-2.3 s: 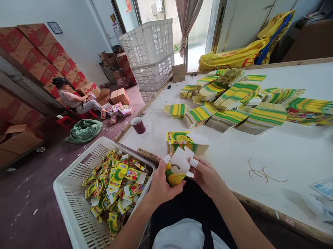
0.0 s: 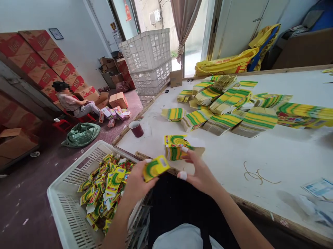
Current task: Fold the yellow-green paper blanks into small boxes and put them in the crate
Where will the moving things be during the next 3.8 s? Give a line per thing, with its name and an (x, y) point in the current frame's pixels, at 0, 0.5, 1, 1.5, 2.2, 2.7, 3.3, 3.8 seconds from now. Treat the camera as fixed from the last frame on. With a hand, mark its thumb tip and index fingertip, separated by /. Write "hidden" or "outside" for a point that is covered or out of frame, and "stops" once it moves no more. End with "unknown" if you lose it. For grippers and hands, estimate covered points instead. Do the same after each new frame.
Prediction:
yellow-green paper box: (156, 168) (125, 178) stops
yellow-green paper box: (176, 140) (178, 137) (149, 167) (170, 171) (171, 169) (176, 178) (179, 177) (175, 175)
left hand: (153, 176)/(148, 161) (153, 180)/(149, 170) (137, 165)/(156, 161) (155, 169)/(165, 164) (181, 181)/(167, 162) (186, 186)/(170, 162) (179, 185)/(174, 172) (176, 181)/(172, 168)
right hand: (179, 167)/(182, 148) (188, 146)/(185, 136) (157, 194)/(160, 173) (187, 171)/(180, 174) (186, 177)/(188, 166) (183, 177)/(177, 176) (178, 176)/(174, 166) (183, 178)/(177, 160)

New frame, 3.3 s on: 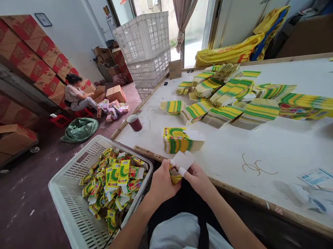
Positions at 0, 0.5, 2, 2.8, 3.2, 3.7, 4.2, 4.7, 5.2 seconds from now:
yellow-green paper box: (176, 133) (176, 133) (152, 164) (171, 170) (172, 161) (176, 167) (180, 172) (178, 167) (176, 166)
left hand: (177, 178)/(172, 165) (174, 174)/(170, 162) (139, 157)/(157, 155) (178, 190)/(171, 159) (182, 172)/(169, 154) (184, 174)/(167, 152) (180, 179)/(176, 164) (178, 175)/(173, 157) (176, 177)/(172, 160)
right hand: (176, 170)/(172, 160) (181, 171)/(176, 154) (164, 180)/(165, 164) (183, 171)/(173, 174) (187, 167)/(189, 158) (186, 167)/(176, 167) (182, 173)/(173, 161) (182, 170)/(176, 155) (185, 173)/(178, 169)

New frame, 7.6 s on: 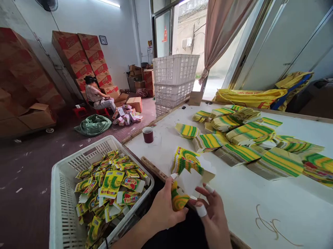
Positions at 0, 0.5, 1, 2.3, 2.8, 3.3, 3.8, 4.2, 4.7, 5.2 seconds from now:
yellow-green paper box: (181, 194) (185, 203) (185, 204) (180, 199) (177, 194) (177, 196) (182, 189) (182, 193) (188, 194) (186, 192)
left hand: (185, 213)/(179, 179) (187, 222)/(184, 194) (184, 220)/(182, 193) (179, 214)/(179, 188) (175, 208)/(173, 185) (176, 209)/(175, 186) (177, 190)/(166, 174) (177, 188)/(172, 182) (183, 192)/(176, 185) (179, 189)/(175, 185)
right hand: (196, 201)/(199, 187) (200, 201)/(182, 194) (198, 202)/(190, 197) (188, 211)/(181, 202) (183, 206)/(179, 195) (187, 207)/(176, 193) (192, 198)/(196, 178) (189, 199)/(191, 184) (196, 191)/(200, 181) (194, 197)/(198, 177)

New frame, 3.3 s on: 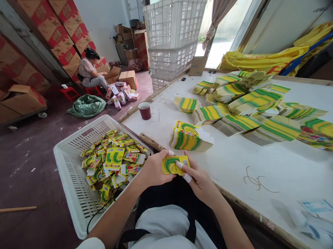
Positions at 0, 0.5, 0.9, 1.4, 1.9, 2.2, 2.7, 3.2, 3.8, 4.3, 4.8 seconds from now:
yellow-green paper box: (175, 165) (180, 159) (179, 162) (185, 162) (184, 161) (184, 162) hidden hidden hidden hidden hidden
left hand: (174, 174)/(173, 156) (175, 159)/(164, 147) (175, 158)/(170, 153) (180, 161)/(174, 156) (177, 158)/(173, 155) (177, 160)/(174, 159) (134, 170)/(138, 160) (122, 162)/(123, 154) (129, 163)/(133, 156) (121, 155)/(119, 150) (115, 181)/(112, 180)
right hand: (184, 172)/(174, 162) (189, 165)/(193, 148) (186, 165)/(189, 153) (193, 159)/(197, 150) (191, 164)/(195, 147) (191, 161)/(193, 150) (195, 167)/(195, 160) (193, 166)/(194, 161) (192, 166)/(193, 164) (193, 166)/(192, 162) (202, 136)/(199, 132)

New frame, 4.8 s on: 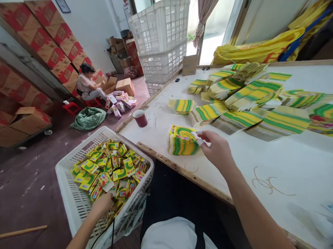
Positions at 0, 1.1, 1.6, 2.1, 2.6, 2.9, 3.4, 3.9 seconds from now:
yellow-green paper box: (185, 133) (188, 144) (186, 154) (173, 177) (191, 177) (176, 189) (174, 195) (170, 197)
stack of yellow-green paper blanks: (185, 143) (188, 155) (194, 154) stops
left hand: (117, 195)/(114, 194) (184, 140)/(181, 143) (162, 164)/(167, 150) (159, 165)/(173, 165) (170, 166)/(182, 148) (182, 218)/(181, 174) (176, 205)/(169, 183) (175, 205)/(165, 178)
right hand: (200, 141)/(196, 136) (202, 153)/(196, 146) (193, 170)/(204, 158) (176, 196)/(181, 181) (203, 184)/(198, 181) (191, 198)/(178, 200) (187, 194)/(187, 198) (180, 209)/(180, 202)

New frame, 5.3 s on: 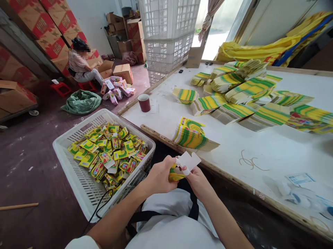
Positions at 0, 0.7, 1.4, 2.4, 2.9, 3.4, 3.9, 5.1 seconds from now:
yellow-green paper box: (180, 169) (175, 166) (148, 141) hidden hidden hidden hidden hidden
yellow-green paper box: (192, 126) (192, 126) (192, 126) (156, 159) (170, 159) (173, 157) (172, 168) (177, 160)
left hand: (174, 179)/(178, 165) (177, 175)/(175, 160) (150, 152)/(142, 136) (153, 154)/(158, 151) (169, 155)/(167, 149) (169, 155)/(172, 152) (163, 165)/(169, 148) (175, 166)/(175, 148)
right hand: (183, 164)/(174, 158) (179, 170)/(177, 153) (188, 148)/(193, 135) (155, 180)/(161, 164) (172, 165)/(178, 162) (175, 164)/(179, 161) (188, 164)/(180, 170) (185, 164)/(187, 166)

